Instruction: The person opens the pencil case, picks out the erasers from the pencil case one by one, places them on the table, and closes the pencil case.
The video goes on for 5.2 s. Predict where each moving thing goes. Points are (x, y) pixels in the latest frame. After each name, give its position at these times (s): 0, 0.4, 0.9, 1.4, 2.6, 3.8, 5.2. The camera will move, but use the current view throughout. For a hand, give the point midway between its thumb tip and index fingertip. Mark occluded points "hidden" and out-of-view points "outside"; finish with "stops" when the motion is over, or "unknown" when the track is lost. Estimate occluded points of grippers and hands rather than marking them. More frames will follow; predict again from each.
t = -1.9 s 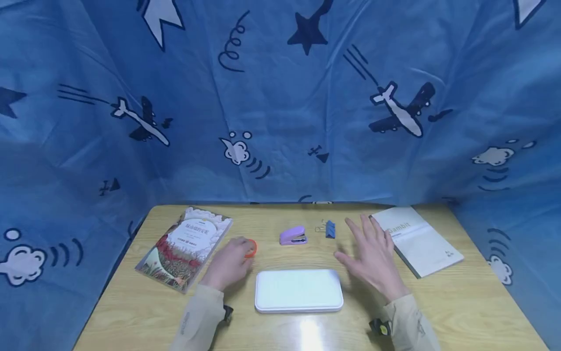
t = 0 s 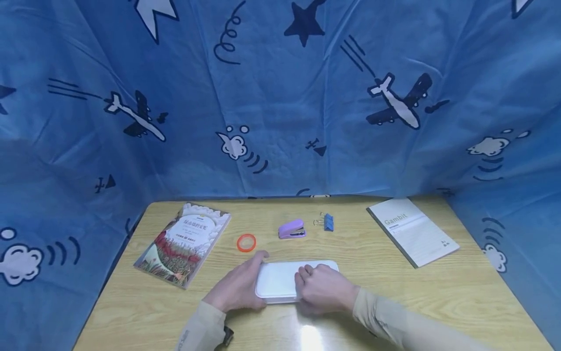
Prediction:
white pencil case: (298, 282) (297, 280) (298, 278) (299, 268) stops
pale green eraser: hidden hidden (275, 264) (275, 264) (277, 266) (308, 252) (376, 260)
right hand: (299, 281) (302, 282) (301, 258) (304, 229) (287, 253) (309, 252) (370, 255)

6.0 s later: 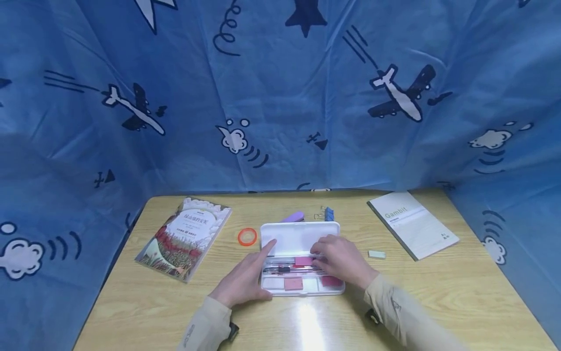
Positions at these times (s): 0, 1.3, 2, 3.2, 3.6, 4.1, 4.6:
bright pink eraser: (303, 261) (315, 259) (381, 258) (399, 259) stops
right hand: (311, 255) (317, 254) (378, 255) (393, 254) (376, 245) (338, 253) (321, 261)

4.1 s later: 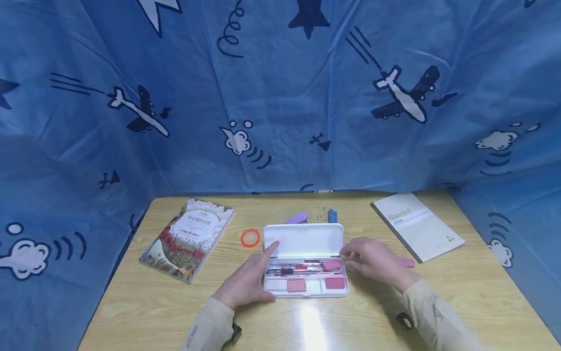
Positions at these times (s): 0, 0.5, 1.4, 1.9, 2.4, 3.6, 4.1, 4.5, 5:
bright pink eraser: (331, 265) (329, 264) (330, 263) (356, 260) (379, 265) (381, 272) stops
right hand: (341, 255) (324, 263) (328, 261) (348, 257) (369, 262) (371, 265) (331, 262) (290, 274) (282, 278)

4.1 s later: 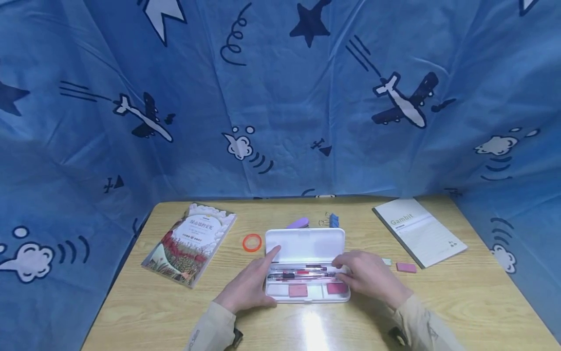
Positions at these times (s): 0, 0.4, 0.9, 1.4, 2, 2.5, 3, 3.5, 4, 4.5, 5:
white eraser: (278, 290) (278, 290) (275, 289) (275, 289) (274, 289) (275, 289) (273, 288) (273, 288) (284, 281) (360, 264) (416, 278)
right hand: (332, 266) (291, 278) (283, 283) (284, 282) (282, 277) (283, 278) (282, 281) (281, 283) (292, 275) (361, 259) (412, 270)

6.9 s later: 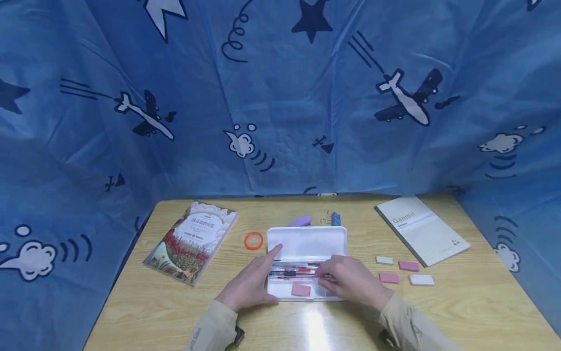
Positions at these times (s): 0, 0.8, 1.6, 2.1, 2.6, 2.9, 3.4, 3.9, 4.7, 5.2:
light pink eraser: (301, 290) (299, 291) (310, 282) (353, 274) (391, 286) (395, 297) (393, 296) (392, 295) (395, 295) (397, 294)
right hand: (316, 275) (298, 284) (310, 274) (350, 268) (385, 280) (390, 289) (387, 287) (384, 284) (341, 275) (335, 282)

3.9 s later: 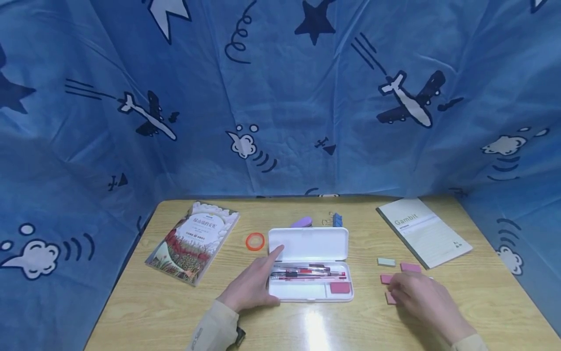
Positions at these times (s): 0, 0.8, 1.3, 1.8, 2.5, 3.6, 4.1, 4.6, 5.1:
dark pink eraser: (340, 288) (340, 288) (338, 287) (338, 284) hidden (349, 283) (372, 275) (421, 290) (434, 302)
right hand: (385, 286) (343, 276) (336, 284) (335, 281) (331, 282) (347, 282) (374, 273) (421, 290) (433, 298)

